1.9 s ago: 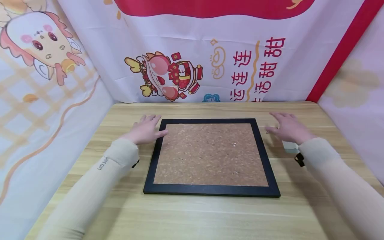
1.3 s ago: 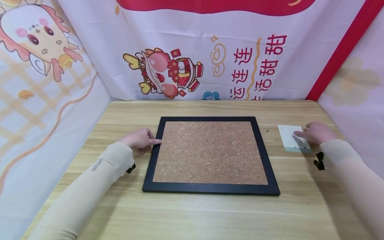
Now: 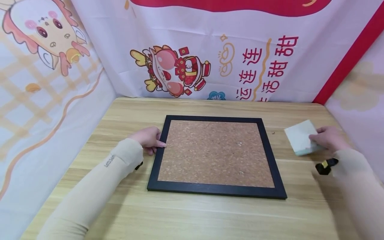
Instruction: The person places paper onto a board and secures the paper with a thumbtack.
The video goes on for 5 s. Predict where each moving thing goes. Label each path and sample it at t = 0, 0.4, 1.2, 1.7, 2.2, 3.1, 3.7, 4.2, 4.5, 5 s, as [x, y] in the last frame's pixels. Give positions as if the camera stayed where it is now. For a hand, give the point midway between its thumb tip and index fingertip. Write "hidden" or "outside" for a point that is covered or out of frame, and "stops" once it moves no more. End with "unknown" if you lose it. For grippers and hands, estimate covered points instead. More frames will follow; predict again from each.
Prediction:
pale green note paper: hidden [296, 132] [248, 146] [226, 148] [210, 150] [209, 157] [212, 157] [212, 162] stops
left hand: [159, 144] [159, 144] [160, 145] [172, 137] [196, 151] [205, 160] [201, 168] [196, 169] [194, 162] [199, 163]

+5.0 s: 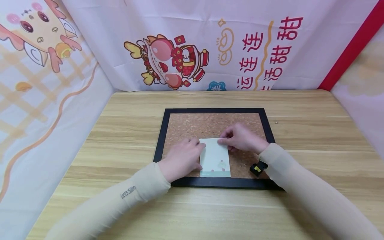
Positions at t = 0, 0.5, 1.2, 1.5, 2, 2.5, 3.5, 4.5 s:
small metal thumbtack: [277, 123] [277, 123] [277, 123] [277, 123] [277, 123] [275, 124] [263, 119] [220, 162]
right hand: [216, 142] [217, 145] [219, 140] [241, 117] [273, 121] [273, 124] [261, 121] [224, 165]

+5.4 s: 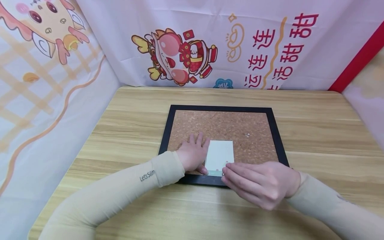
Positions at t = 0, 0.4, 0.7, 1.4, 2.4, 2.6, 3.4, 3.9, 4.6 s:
small metal thumbtack: [223, 174] [222, 164] [220, 157] [219, 147] [219, 148] [218, 148] [218, 148] [218, 148] hidden
right hand: [225, 181] [226, 166] [225, 150] [217, 145] stops

